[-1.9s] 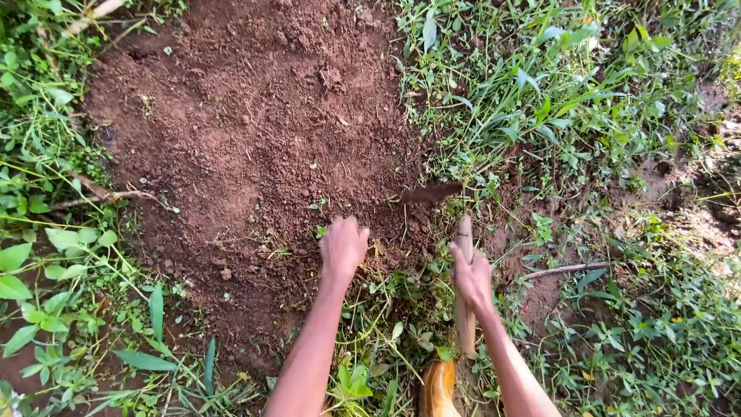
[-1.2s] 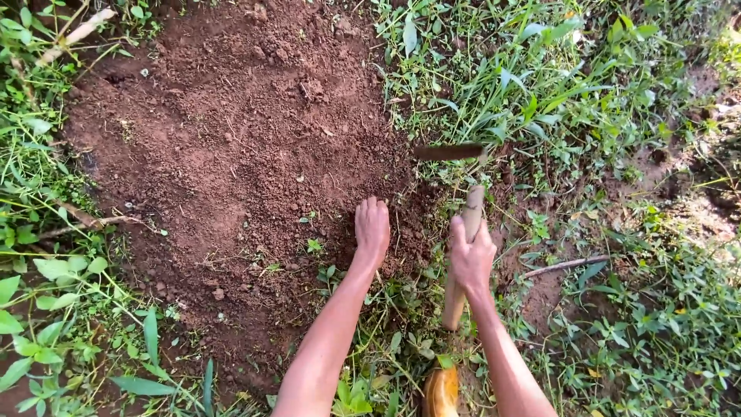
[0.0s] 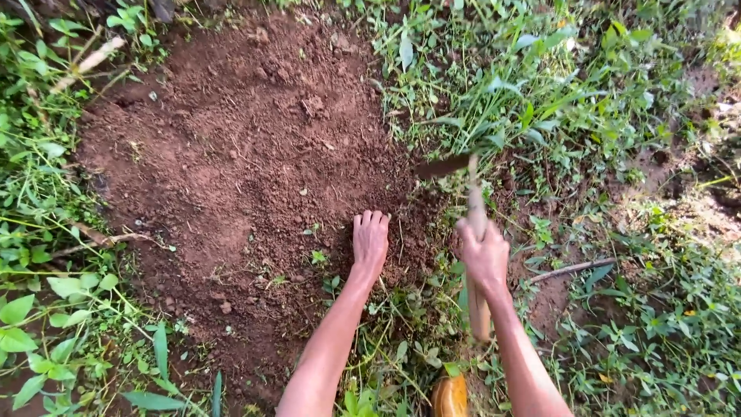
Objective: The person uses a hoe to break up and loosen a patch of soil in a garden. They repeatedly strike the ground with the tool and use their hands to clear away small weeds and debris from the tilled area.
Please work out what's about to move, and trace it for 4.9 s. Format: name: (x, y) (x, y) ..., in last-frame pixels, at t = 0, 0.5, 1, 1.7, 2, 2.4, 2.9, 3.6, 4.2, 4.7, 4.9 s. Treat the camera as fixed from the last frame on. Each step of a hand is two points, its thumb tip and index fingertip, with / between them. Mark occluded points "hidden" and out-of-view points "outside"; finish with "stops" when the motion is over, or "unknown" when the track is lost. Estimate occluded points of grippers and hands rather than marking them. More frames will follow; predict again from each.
hoe with wooden handle: (477, 213) (455, 240) (477, 230) (511, 229) (479, 229) (452, 231) (467, 228) (442, 242) (445, 241) (437, 254) (438, 247)
left hand: (378, 229)/(385, 223) (376, 226)/(387, 220) (382, 227)/(386, 224) (405, 224)/(394, 207) (391, 223)/(393, 217) (384, 231)/(390, 230) (383, 237)/(392, 238) (387, 240)/(389, 237) (393, 244)/(395, 243) (391, 246)/(394, 243) (397, 253)/(399, 252)
right hand: (462, 220)/(465, 234) (445, 253)/(446, 261) (461, 235)/(456, 242) (494, 230)/(491, 242) (464, 241)/(468, 252) (441, 244)/(443, 253) (450, 239)/(454, 238) (428, 253)/(426, 266) (423, 257)/(433, 263) (426, 282)/(434, 271) (436, 278)/(438, 266)

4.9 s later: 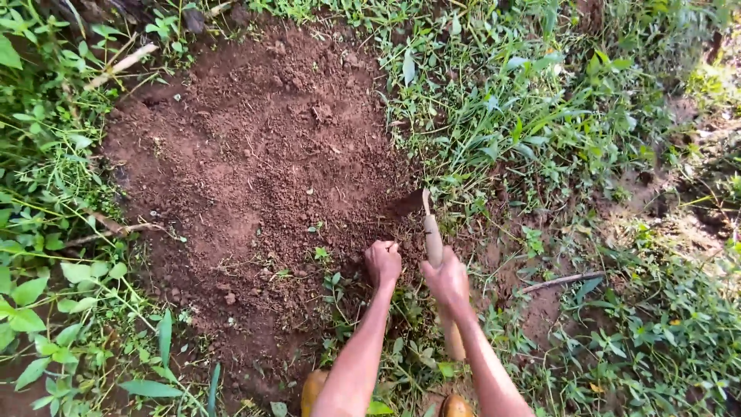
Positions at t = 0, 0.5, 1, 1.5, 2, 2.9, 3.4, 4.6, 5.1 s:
hoe with wooden handle: (433, 240) (437, 255) (478, 229) (447, 260) (453, 241) (441, 256) (451, 264) (459, 269) (484, 243)
left hand: (395, 249)/(396, 249) (393, 248)/(394, 248) (392, 253)/(394, 250) (392, 256)/(397, 257) (386, 260)/(392, 259) (389, 263)/(394, 264) (391, 279)/(393, 281) (391, 261)/(403, 250) (403, 272)/(403, 261)
right hand: (430, 268)/(433, 258) (428, 283)/(441, 272) (461, 250)/(461, 244) (433, 275)/(443, 278) (440, 263)/(451, 268) (432, 277)/(436, 280) (443, 293)/(448, 296) (446, 289)/(453, 294) (465, 249)/(464, 260)

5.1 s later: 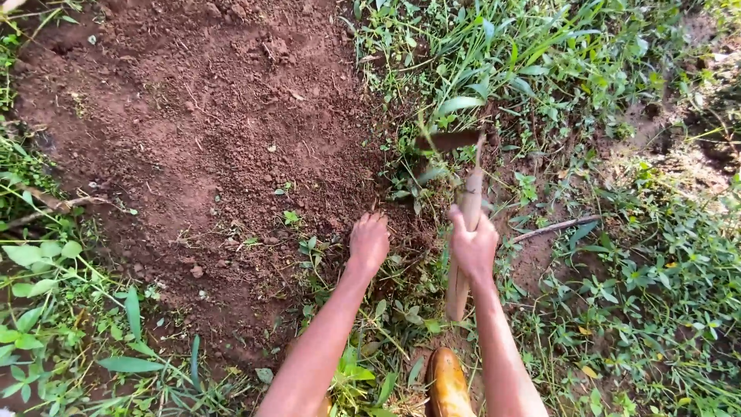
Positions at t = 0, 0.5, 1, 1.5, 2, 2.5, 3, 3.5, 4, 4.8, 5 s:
hoe with wooden handle: (471, 200) (428, 222) (438, 232) (491, 207) (442, 222) (444, 220) (432, 228) (441, 205) (472, 191) (479, 208) (434, 212)
clump of weeds with roots and soil: hidden hidden hidden hidden hidden hidden hidden hidden (411, 232) (416, 241) (406, 254)
left hand: (385, 235)/(386, 223) (377, 248)/(382, 238) (383, 248)/(384, 240) (379, 225)/(386, 218) (390, 264)/(391, 261) (375, 236)/(369, 219) (369, 236)/(374, 241) (368, 237)/(371, 242) (371, 244)/(374, 245) (399, 271)/(399, 264) (411, 289)/(410, 279)
right hand: (449, 209)/(449, 221) (423, 248)/(426, 246) (434, 259)/(435, 254) (470, 233)/(474, 236) (435, 247)/(441, 248) (435, 246)/(440, 248) (433, 246)/(437, 245) (435, 235)/(439, 238) (449, 212)/(450, 210) (470, 238)/(483, 223) (432, 236)/(442, 229)

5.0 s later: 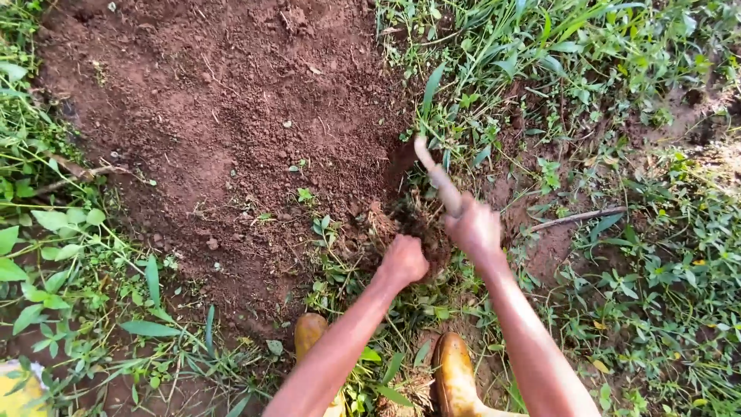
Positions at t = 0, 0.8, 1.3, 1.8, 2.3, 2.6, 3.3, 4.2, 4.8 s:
hoe with wooden handle: (448, 195) (468, 160) (482, 196) (470, 170) (495, 139) (515, 140) (509, 140) (505, 138) (507, 175)
clump of weeds with roots and soil: (417, 237) (434, 269) stops
left hand: (420, 272)/(420, 262) (436, 254)/(435, 246) (411, 212)/(415, 203) (402, 178)/(402, 168) (408, 163)/(418, 141) (400, 164)/(405, 158) (401, 168)/(403, 171) (390, 188)/(396, 188) (412, 167)/(423, 145)
right hand: (444, 219)/(455, 213) (461, 152)/(458, 174) (467, 198)/(477, 214) (457, 172)/(467, 190) (476, 146)/(483, 156) (496, 142)/(495, 145) (493, 144)/(492, 156) (490, 141)/(494, 147) (491, 184)/(493, 196)

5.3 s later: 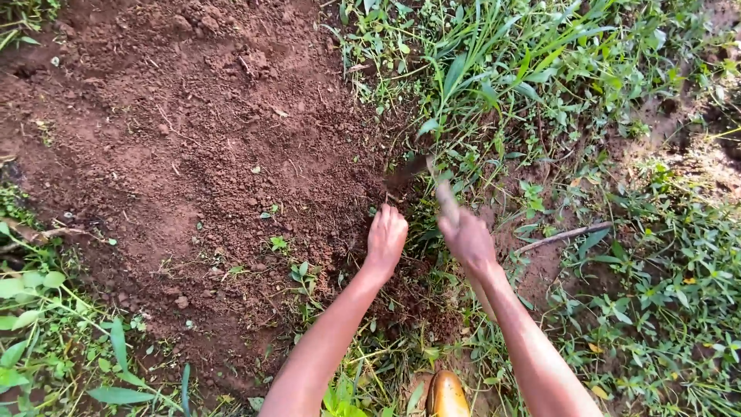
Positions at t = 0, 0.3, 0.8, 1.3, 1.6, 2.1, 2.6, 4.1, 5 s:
hoe with wooden handle: (448, 205) (481, 203) (467, 206) (479, 241) (498, 179) (467, 189) (468, 202) (461, 209) (500, 207)
weed sprig with three long leaves: (441, 107) (441, 107) (441, 107) (441, 107) (441, 107) (441, 107) (441, 107) (367, 147) (375, 146)
left hand: (393, 227)/(396, 221) (394, 249)/(395, 242) (400, 263)/(401, 252) (389, 229)/(395, 206) (417, 259)/(413, 254) (409, 215)/(410, 210) (386, 179)/(389, 172) (398, 196)/(403, 197) (404, 203)/(404, 197)
right hand: (444, 216)/(443, 222) (466, 213)/(468, 217) (457, 225)/(460, 217) (466, 257)/(480, 254) (481, 182)/(480, 197) (458, 205)/(467, 204) (454, 220)/(459, 221) (446, 228)/(450, 230) (480, 220)/(488, 213)

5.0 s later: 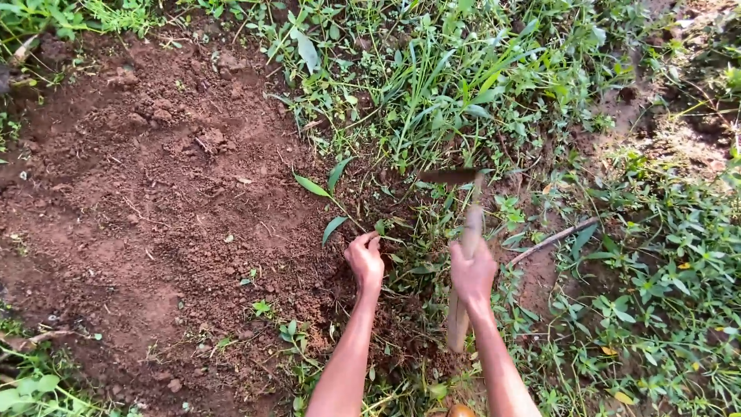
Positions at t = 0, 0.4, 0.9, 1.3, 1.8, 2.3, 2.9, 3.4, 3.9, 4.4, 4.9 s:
hoe with wooden handle: (471, 232) (436, 256) (432, 258) (423, 254) (421, 260) (428, 271) (410, 227) (408, 284) (381, 275) (386, 247) (389, 270)
weed sprig with three long leaves: (333, 199) (336, 195) (345, 200) (332, 206) (313, 235) (311, 273) (229, 322) stops
clump of weeds with roots and soil: (417, 343) (417, 343) (417, 343) (417, 343) (417, 343) (417, 343) (411, 360) (398, 379) stops
left hand: (379, 242)/(379, 236) (376, 242)/(376, 237) (368, 248)/(368, 243) (373, 248)/(375, 241) (364, 263)/(369, 258) (369, 301)/(374, 291) (413, 323)/(389, 308) (440, 388)/(414, 351) (365, 333)/(363, 329) (372, 327)/(369, 327) (327, 315)/(328, 310)
right hand: (454, 248)/(462, 239) (420, 277)/(426, 280) (416, 275)/(422, 278) (410, 251)/(414, 267) (411, 266)/(417, 280) (407, 276)/(423, 286) (388, 240)/(409, 251) (397, 290)/(404, 294) (370, 289)/(392, 291) (375, 249)/(384, 263) (380, 272)/(389, 291)

